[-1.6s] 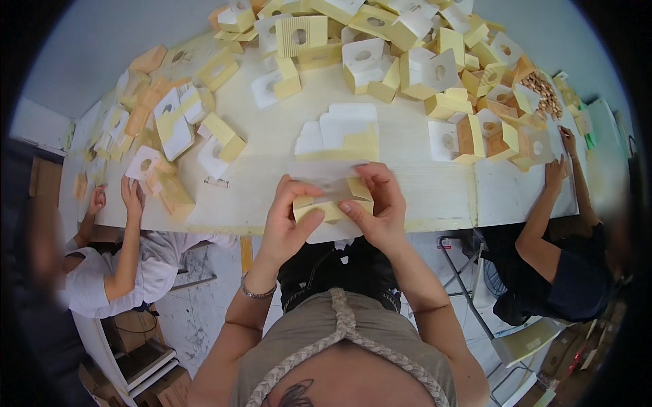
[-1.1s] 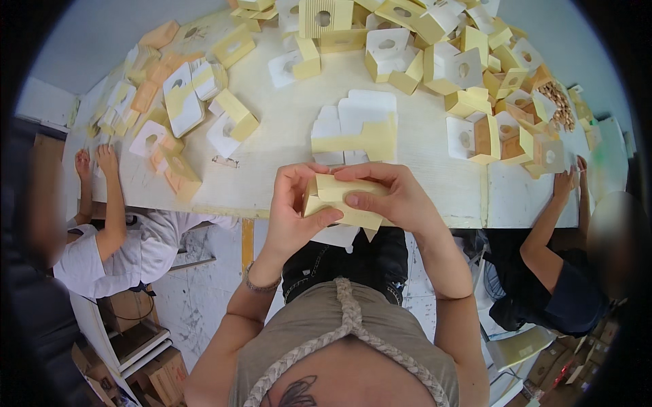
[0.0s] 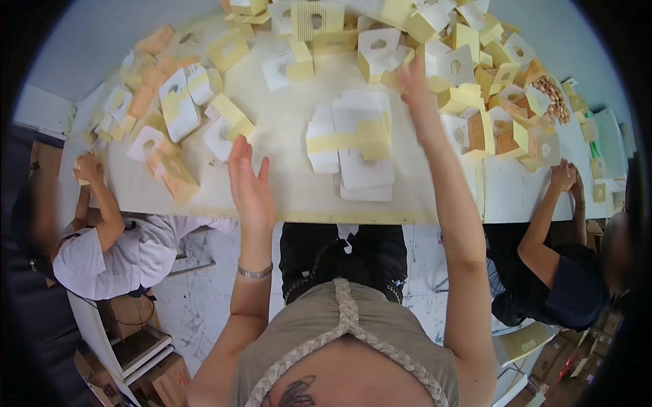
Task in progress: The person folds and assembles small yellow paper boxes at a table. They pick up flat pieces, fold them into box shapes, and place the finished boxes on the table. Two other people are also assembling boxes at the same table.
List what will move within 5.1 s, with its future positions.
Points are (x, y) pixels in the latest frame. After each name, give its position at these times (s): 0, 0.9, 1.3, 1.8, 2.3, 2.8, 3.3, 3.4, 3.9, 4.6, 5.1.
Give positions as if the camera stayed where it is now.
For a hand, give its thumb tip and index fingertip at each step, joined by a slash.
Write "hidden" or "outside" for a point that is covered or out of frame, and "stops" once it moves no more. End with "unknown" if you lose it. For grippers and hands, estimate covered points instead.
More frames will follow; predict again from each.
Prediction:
yellow paper box: (361, 140) (365, 141) (374, 130) (362, 131) (361, 164) (361, 182) (350, 205) (353, 209) (350, 210) (337, 206) (327, 214)
left hand: (248, 161)/(246, 141) (330, 166)/(313, 141) (315, 154)/(298, 131) (325, 152)/(304, 127) (337, 213)/(339, 171) (342, 224)/(318, 162) (330, 210)/(329, 179) (331, 215)/(335, 187) (343, 223)/(334, 193) (316, 201)/(322, 182) (302, 194)/(316, 197)
right hand: (371, 126)/(393, 93) (386, 148)/(396, 140) (398, 139)/(401, 128) (387, 141)/(398, 131) (369, 157)/(372, 146) (363, 180)/(369, 154) (361, 214)/(349, 193) (367, 208)/(351, 196) (359, 201)/(346, 189) (344, 234)/(352, 189) (335, 235)/(331, 201)

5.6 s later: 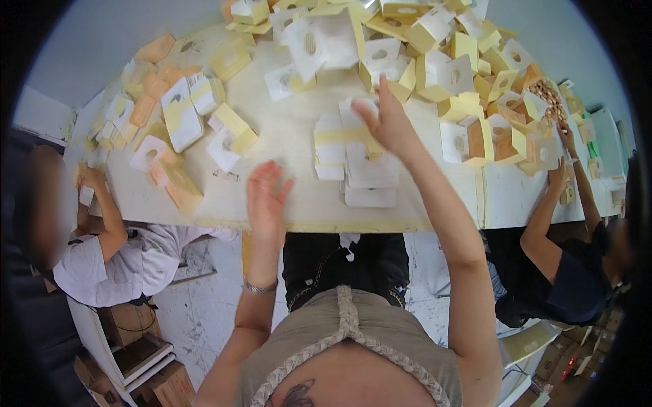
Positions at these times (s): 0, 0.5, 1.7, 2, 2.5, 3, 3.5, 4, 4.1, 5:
yellow paper box: (359, 137) (370, 158) (357, 210) (356, 215) (354, 226) (352, 234) (336, 207) (342, 212) stops
left hand: (261, 180)/(268, 164) (335, 176)/(328, 140) (352, 228)/(332, 192) (347, 234)/(326, 183) (344, 230)/(342, 197) (345, 230)/(349, 204) (314, 193)/(322, 187) (329, 211)/(330, 192) (333, 214)/(332, 194) (314, 194)/(327, 196)
right hand: (356, 127)/(385, 85) (387, 166)/(391, 145) (365, 196)/(356, 190) (362, 207)/(355, 192) (369, 219)/(358, 206) (355, 217)/(343, 205) (348, 230)/(357, 192) (359, 222)/(359, 199) (364, 216)/(361, 197) (340, 236)/(353, 202)

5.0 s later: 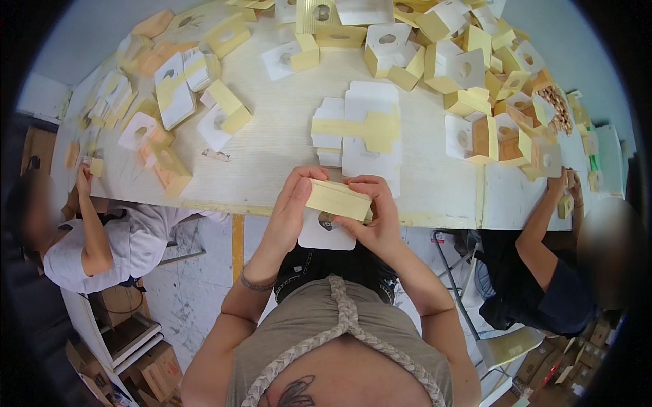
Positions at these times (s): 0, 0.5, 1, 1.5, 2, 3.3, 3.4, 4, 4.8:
yellow paper box: (368, 128) (368, 128) (375, 134) (339, 132) (346, 148) (328, 167) (328, 171) (328, 210) (344, 230)
left hand: (306, 180)/(320, 183) (248, 163)/(247, 142) (319, 148)/(308, 126) (292, 145)/(269, 125) (313, 144)/(299, 120) (298, 199)/(283, 140) (297, 203)/(281, 140) (318, 233)/(314, 207) (335, 240)/(322, 199)
right hand: (331, 226)/(348, 190) (356, 82)/(394, 44) (400, 135)/(407, 134) (367, 129)/(371, 126) (365, 136)/(370, 127) (321, 151)/(363, 102) (319, 154)/(358, 105) (345, 222)/(343, 211) (353, 213)/(340, 198)

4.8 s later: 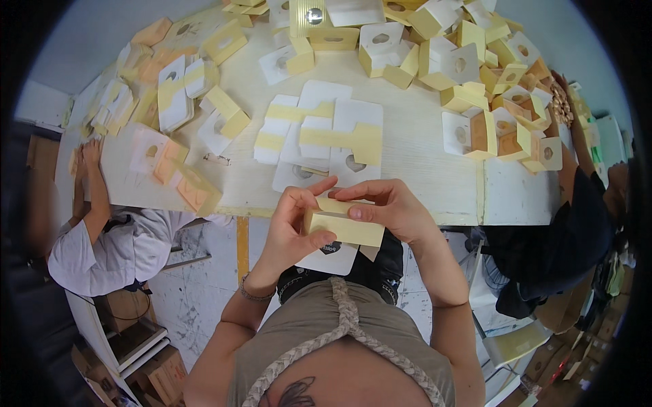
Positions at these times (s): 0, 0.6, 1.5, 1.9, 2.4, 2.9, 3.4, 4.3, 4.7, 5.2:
yellow paper box: (350, 139) (350, 139) (361, 135) (364, 167) (338, 183) (343, 203) (339, 215) (323, 207) outside hidden
yellow paper box: (314, 110) (314, 110) (314, 110) (314, 110) (314, 110) (314, 110) (314, 110) (314, 110) (326, 112) (346, 105)
left hand: (333, 238)/(320, 198) (321, 214)/(320, 199) (327, 141)/(309, 113) (342, 210)/(348, 164) (333, 208)/(302, 153) (330, 220)/(328, 194) (332, 228)/(316, 192) (293, 196)/(298, 178) (307, 156)/(287, 131) (297, 144)/(277, 123)
right hand: (350, 211)/(339, 197) (341, 242)/(352, 206) (360, 142)/(384, 119) (369, 159)/(375, 142) (393, 196)/(383, 153) (358, 207)/(350, 200) (351, 199)/(338, 191) (339, 224)/(339, 189) (339, 124)/(368, 103) (379, 118)/(385, 110)

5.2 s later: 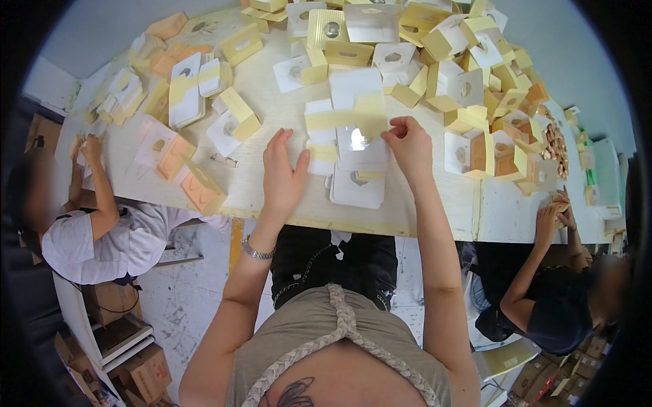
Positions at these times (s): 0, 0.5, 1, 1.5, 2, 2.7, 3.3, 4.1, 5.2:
yellow paper box: (354, 119) (347, 133) (339, 149) (331, 180) (350, 196) (336, 207) (333, 218) hidden hidden
yellow paper box: hidden hidden hidden (362, 122) (362, 122) (362, 122) (362, 122) (357, 125) (380, 137)
left hand: (306, 152)/(288, 131) (319, 156)/(297, 122) (313, 170)/(303, 143) (329, 193)/(285, 141) (340, 219)/(334, 197) (328, 213)/(318, 191) (327, 211)/(327, 196) (323, 168)/(308, 141) (336, 159)/(311, 122)
right hand: (386, 134)/(392, 126) (376, 159)/(371, 155) (370, 164)/(366, 153) (375, 184)/(385, 140) (362, 208)/(359, 195) (345, 206)/(336, 187) (342, 225)/(342, 192) (370, 140)/(398, 121) (409, 149)/(412, 135)

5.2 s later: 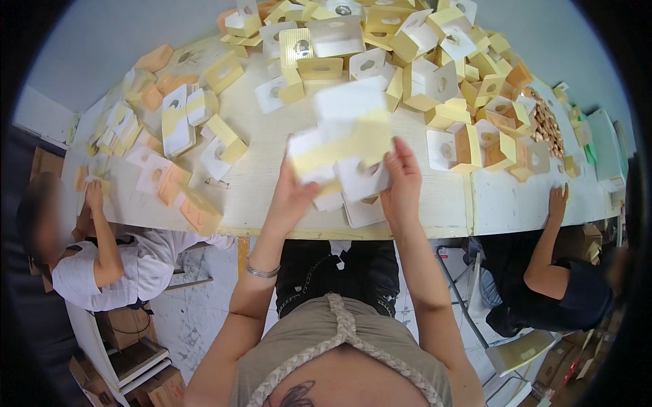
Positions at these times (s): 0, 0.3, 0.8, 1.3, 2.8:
yellow paper box: (346, 146) (347, 184) (329, 209) (329, 232) (296, 165)
left hand: (317, 172)/(290, 140) (345, 233)/(334, 176) (320, 225)/(315, 194) (325, 236)/(323, 217) (262, 193)/(267, 167)
right hand: (389, 153)/(391, 139) (353, 179)/(359, 155) (361, 217)/(350, 193) (352, 210)/(340, 211) (327, 171)/(328, 126)

